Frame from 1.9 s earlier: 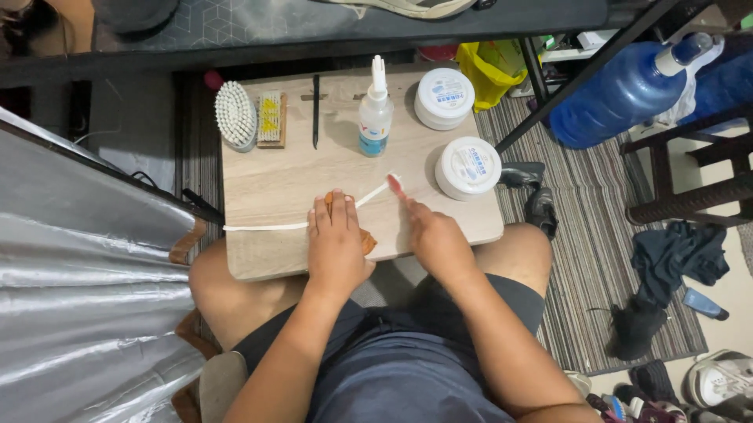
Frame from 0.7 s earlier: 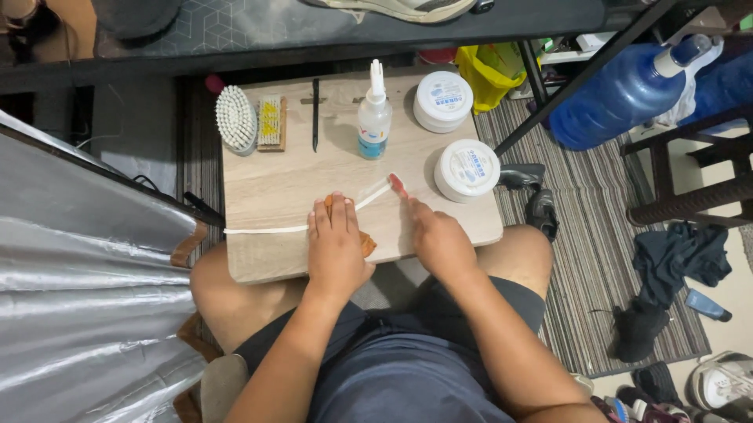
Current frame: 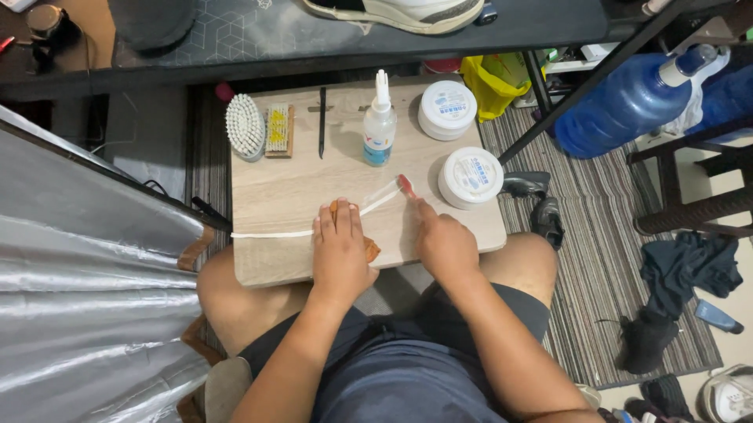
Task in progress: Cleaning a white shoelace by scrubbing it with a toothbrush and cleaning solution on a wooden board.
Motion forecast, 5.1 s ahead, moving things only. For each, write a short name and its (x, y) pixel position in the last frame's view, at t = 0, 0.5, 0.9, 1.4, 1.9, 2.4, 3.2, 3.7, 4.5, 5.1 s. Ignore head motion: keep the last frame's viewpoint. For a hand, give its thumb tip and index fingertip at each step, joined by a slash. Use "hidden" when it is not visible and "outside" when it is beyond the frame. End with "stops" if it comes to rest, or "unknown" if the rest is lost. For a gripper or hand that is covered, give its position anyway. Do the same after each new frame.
red toothbrush: (411, 195) (407, 200) (400, 209) (402, 210) (394, 213) (396, 210) (403, 206) (392, 218) (412, 202) (405, 204)
right hand: (427, 226)/(422, 203) (418, 226)/(416, 210) (411, 234)/(408, 223) (416, 235)/(412, 225) (410, 238)/(405, 227) (411, 237)/(407, 225) (414, 227)/(410, 216) (406, 240)/(405, 238) (422, 221)/(420, 217) (417, 230)/(415, 220)

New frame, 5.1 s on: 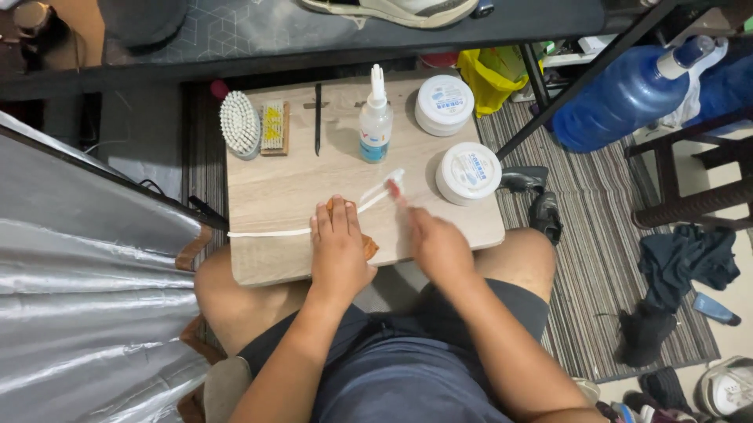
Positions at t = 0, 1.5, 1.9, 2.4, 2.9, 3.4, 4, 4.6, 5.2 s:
red toothbrush: (401, 200) (403, 208) (404, 210) (410, 208) (415, 210) (407, 214) (411, 220) stops
left hand: (366, 266)/(348, 205) (367, 264)/(350, 206) (368, 266)/(350, 206) (368, 266)/(351, 206) (369, 268)/(351, 207) (370, 265)/(352, 206) (368, 263)/(351, 205) (376, 216)/(391, 206) (378, 217)/(391, 205)
right hand: (414, 226)/(412, 216) (413, 226)/(422, 228) (413, 227)/(423, 231) (421, 228)/(430, 230) (426, 231)/(434, 233) (421, 231)/(427, 234) (427, 238)/(428, 239) (427, 235)/(418, 229) (427, 242)/(421, 233)

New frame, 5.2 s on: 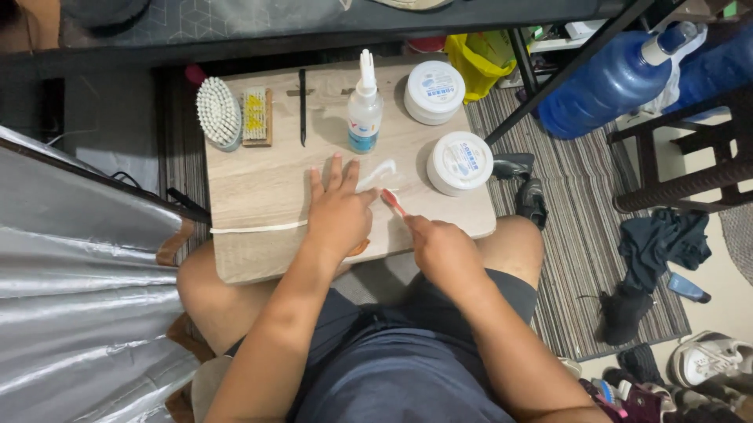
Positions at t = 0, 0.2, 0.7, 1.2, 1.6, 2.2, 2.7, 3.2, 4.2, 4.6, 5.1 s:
red toothbrush: (399, 209) (409, 218) (409, 217) (406, 219) (405, 218) (413, 213) (410, 221) (404, 224) (402, 211) (405, 211) (382, 209)
left hand: (364, 206)/(377, 194) (364, 207)/(376, 193) (361, 206)/(378, 190) (363, 208)/(378, 190) (362, 208)/(379, 190) (363, 207)/(379, 190) (363, 207)/(378, 190) (360, 208)/(377, 190) (362, 208)/(378, 189) (360, 203)/(370, 175) (349, 229)/(325, 200)
right hand: (416, 232)/(409, 223) (428, 235)/(421, 230) (430, 233)/(422, 228) (427, 234)/(419, 229) (425, 235)/(415, 228) (433, 228)/(426, 222) (430, 234)/(428, 233) (426, 240)/(419, 235) (420, 228)/(413, 221) (418, 238)/(409, 220) (397, 239)/(392, 229)

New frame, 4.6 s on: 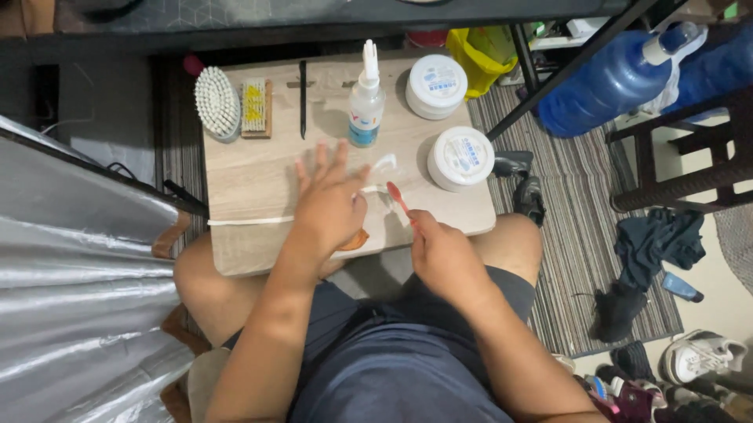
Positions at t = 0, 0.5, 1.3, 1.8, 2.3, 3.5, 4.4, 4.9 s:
red toothbrush: (404, 206) (380, 204) (380, 196) (391, 194) (394, 189) (362, 201) (392, 190) (385, 196)
white shoelace: (284, 220) (275, 221) (267, 220) (272, 219) stops
left hand: (358, 198)/(368, 170) (347, 223)/(323, 195) (377, 247)/(323, 191) (363, 260)/(322, 191) (355, 258)/(320, 190) stops
right hand: (416, 233)/(407, 215) (395, 234)/(390, 224) (399, 229)/(391, 214) (406, 222)/(399, 210) (407, 215)/(403, 209) (383, 233)/(376, 222) (404, 213)/(402, 208) (397, 220)/(395, 209)

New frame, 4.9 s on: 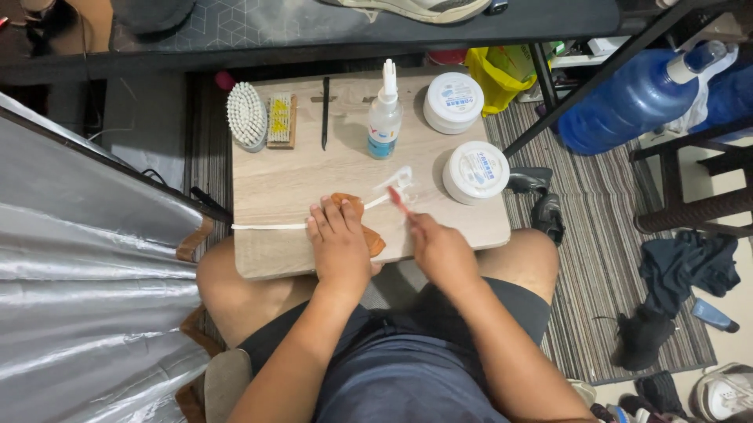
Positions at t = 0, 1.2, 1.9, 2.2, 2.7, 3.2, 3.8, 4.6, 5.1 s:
red toothbrush: (404, 208) (422, 197) (380, 222) (414, 200) (409, 204) (428, 197) (429, 206) (413, 206) (426, 209)
left hand: (374, 267)/(342, 201) (376, 268)/(344, 202) (372, 267)/(345, 202) (376, 269)/(344, 202) (377, 268)/(343, 202) (388, 214)/(391, 200) (385, 198)/(403, 193) stops
right hand: (414, 231)/(413, 221) (429, 220)/(430, 213) (396, 245)/(390, 238) (425, 223)/(423, 215) (421, 228)/(419, 218) (438, 227)/(434, 204) (447, 233)/(438, 221) (435, 237)/(427, 227) (447, 240)/(441, 232)

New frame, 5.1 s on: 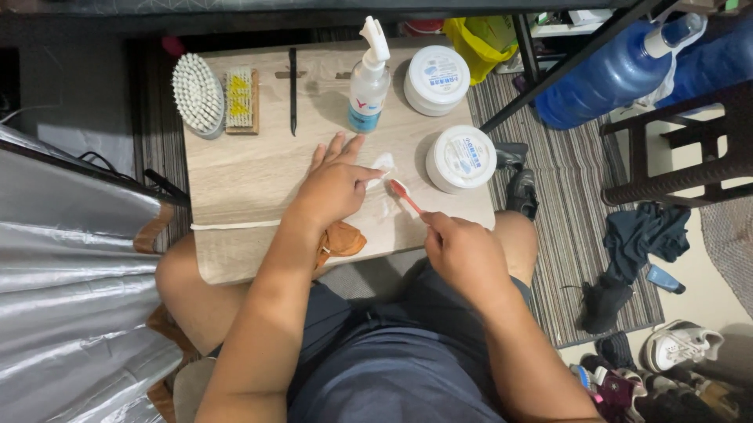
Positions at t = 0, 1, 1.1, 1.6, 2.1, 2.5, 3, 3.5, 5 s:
red toothbrush: (412, 202) (419, 204) (418, 189) (400, 166) (395, 147) stops
left hand: (360, 185)/(381, 176) (361, 184)/(382, 175) (363, 184)/(382, 175) (366, 187)/(368, 182) (368, 186)/(368, 180) (366, 184)/(369, 175) (362, 172)/(360, 171) (365, 179)/(361, 176) (363, 179)/(359, 178)
right hand: (432, 231)/(425, 221) (438, 232)/(438, 226) (435, 224)/(429, 202) (404, 200)/(398, 188) (383, 178)/(387, 182) (378, 171)/(383, 172) (388, 173)/(390, 169) (372, 178)/(374, 179) (374, 182)/(373, 182)

